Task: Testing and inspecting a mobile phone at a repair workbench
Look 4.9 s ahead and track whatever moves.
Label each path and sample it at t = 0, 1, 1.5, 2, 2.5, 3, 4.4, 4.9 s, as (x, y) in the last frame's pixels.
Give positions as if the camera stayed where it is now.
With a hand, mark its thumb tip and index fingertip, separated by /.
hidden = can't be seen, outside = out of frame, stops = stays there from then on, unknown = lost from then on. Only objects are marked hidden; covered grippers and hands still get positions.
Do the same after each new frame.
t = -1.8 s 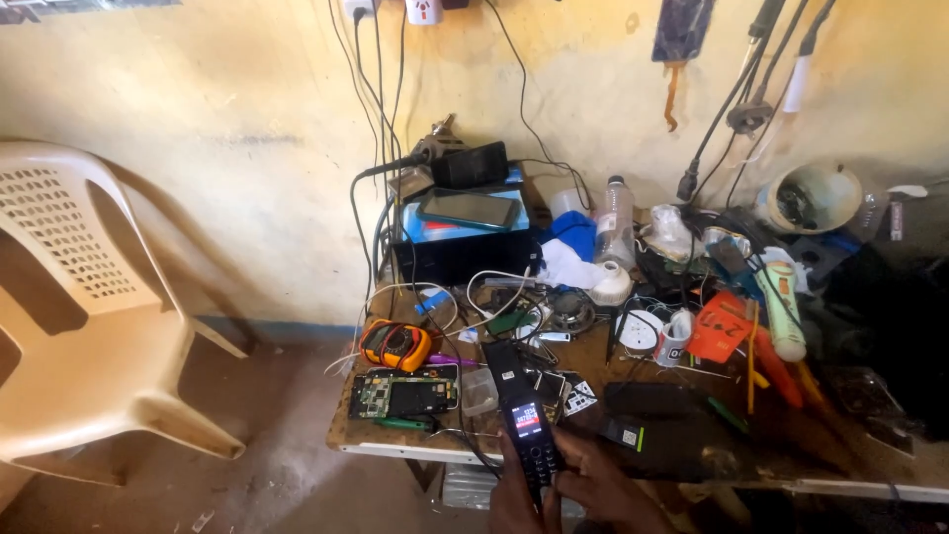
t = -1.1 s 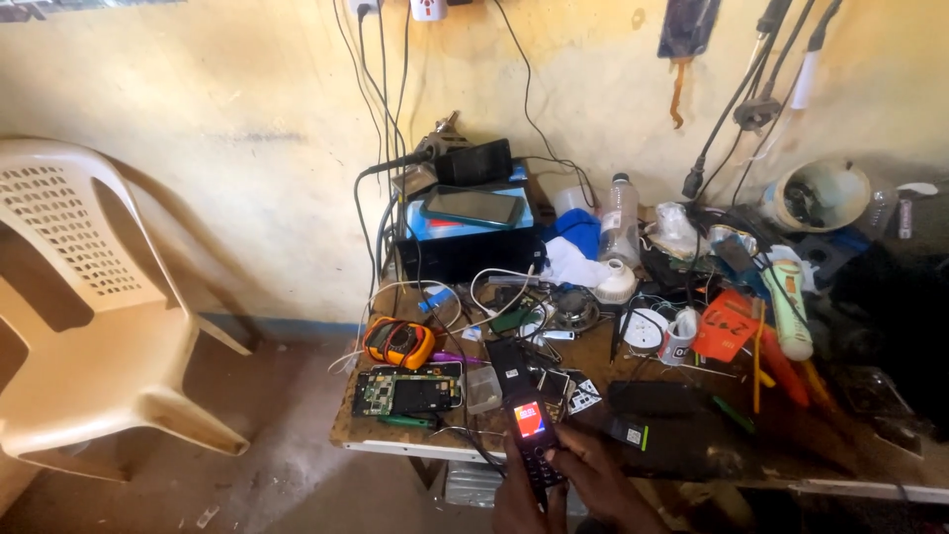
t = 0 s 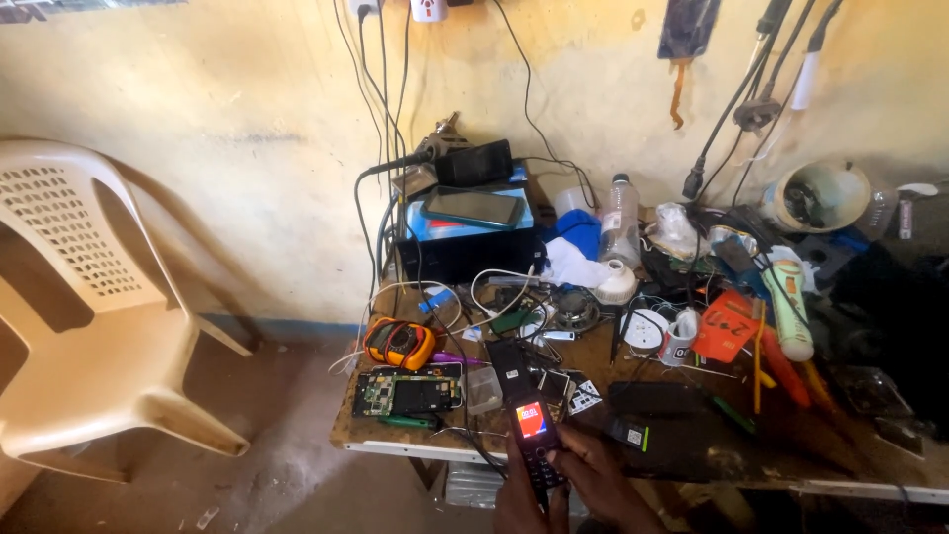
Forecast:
left hand: (564, 483)/(507, 433) (564, 479)/(509, 437) (560, 473)/(507, 435) (524, 468)/(532, 461) (530, 472)/(533, 454) (537, 483)/(537, 442) (537, 481)/(536, 445) (536, 470)/(533, 444)
right hand: (548, 454)/(528, 433) (548, 453)/(527, 435) (551, 473)/(531, 427) (547, 471)/(528, 443) (542, 467)/(528, 445) (548, 461)/(534, 431) (550, 444)/(531, 437) (551, 443)/(537, 438)

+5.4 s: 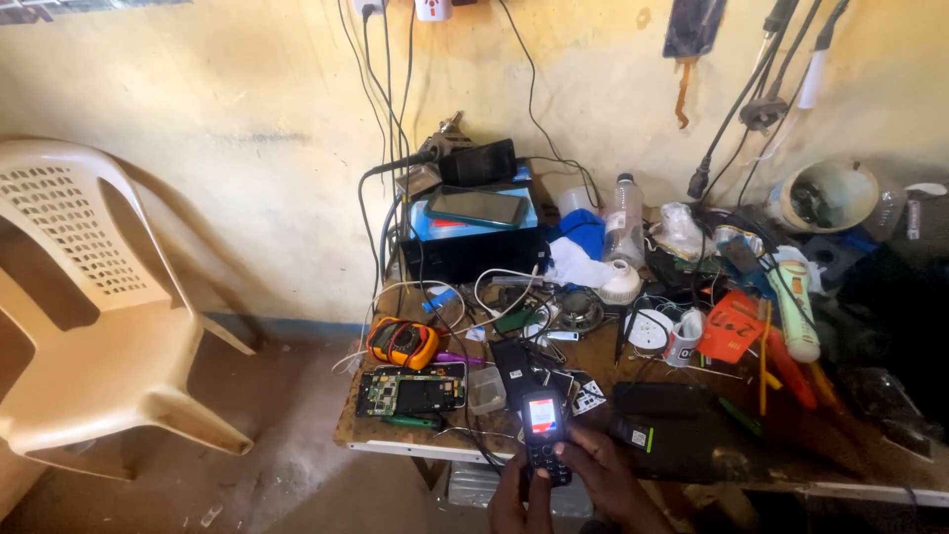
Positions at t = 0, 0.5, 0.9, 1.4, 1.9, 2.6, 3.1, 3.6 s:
black keypad phone: (546, 438) (545, 438) (550, 438) (624, 438) (578, 508) (558, 510) (563, 502) (566, 506)
teal phone battery: hidden hidden hidden hidden (580, 516) (561, 513) hidden hidden
left hand: (542, 471)/(541, 447) (541, 471)/(541, 445) (542, 473)/(538, 447) (548, 478)/(557, 481) (541, 480)/(590, 472) (533, 473)/(572, 457) (550, 481)/(549, 439) (551, 481)/(553, 447)
right hand: (556, 446)/(538, 441) (554, 446)/(536, 441) (558, 451)/(539, 435) (624, 463)/(620, 439) outside/(586, 522) (582, 518)/(578, 488) (575, 516)/(580, 511) (577, 520)/(571, 504)

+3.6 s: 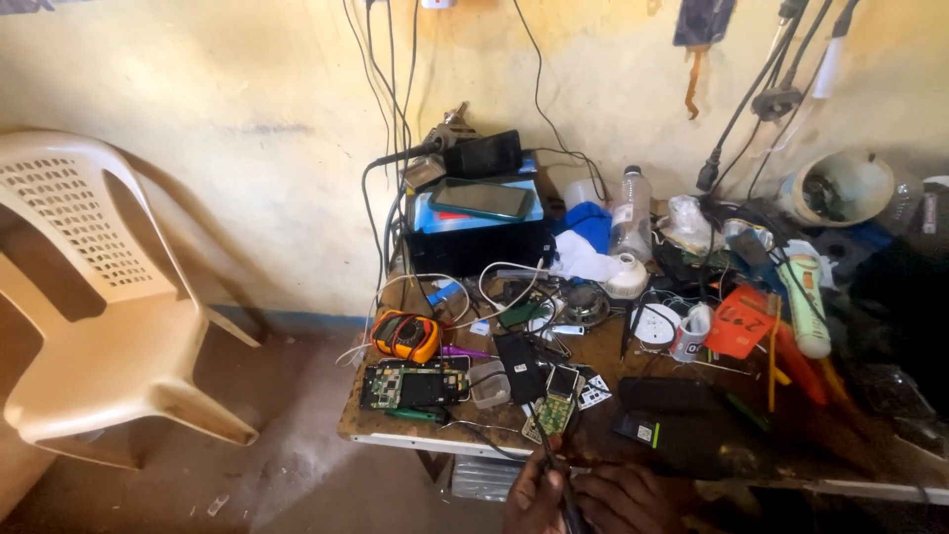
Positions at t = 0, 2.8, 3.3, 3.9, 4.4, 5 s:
black keypad phone: (568, 500) (565, 508) (567, 510) (564, 506) (551, 510) (546, 503)
teal phone battery: hidden (572, 517) (578, 520) (705, 442) (724, 430) (724, 430)
black battery with green stripe: (638, 430) (638, 430) (638, 430) (638, 430) (634, 427) (627, 476)
left hand: (552, 475)/(555, 441) (563, 476)/(550, 467) (557, 472)/(544, 461) (559, 464)/(536, 462) (552, 469)/(539, 465) (518, 474)/(537, 457)

